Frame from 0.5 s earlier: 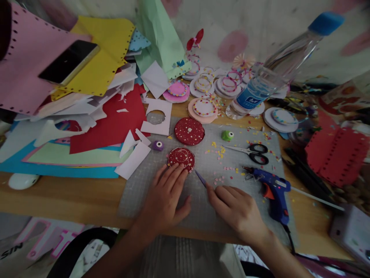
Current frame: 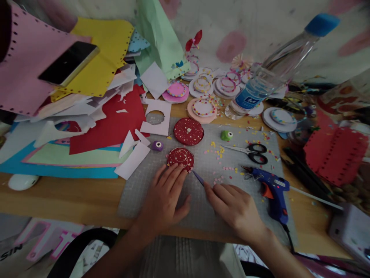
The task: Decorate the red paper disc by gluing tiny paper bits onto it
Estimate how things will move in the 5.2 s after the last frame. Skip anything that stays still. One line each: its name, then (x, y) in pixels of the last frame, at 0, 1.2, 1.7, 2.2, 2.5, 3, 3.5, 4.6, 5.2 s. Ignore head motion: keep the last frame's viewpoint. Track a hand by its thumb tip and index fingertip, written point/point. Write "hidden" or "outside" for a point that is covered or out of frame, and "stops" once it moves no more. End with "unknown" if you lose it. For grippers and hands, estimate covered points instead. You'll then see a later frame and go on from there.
blue-purple tweezers: (201, 181) (273, 182) (257, 190) (201, 185) (197, 182) (193, 182) (194, 177) stops
right hand: (210, 193)/(204, 191) (266, 185)/(265, 178) (260, 189)/(248, 188) (207, 191)/(202, 189) (198, 180)/(196, 179) (202, 181)/(198, 183) (204, 176)/(200, 180) stops

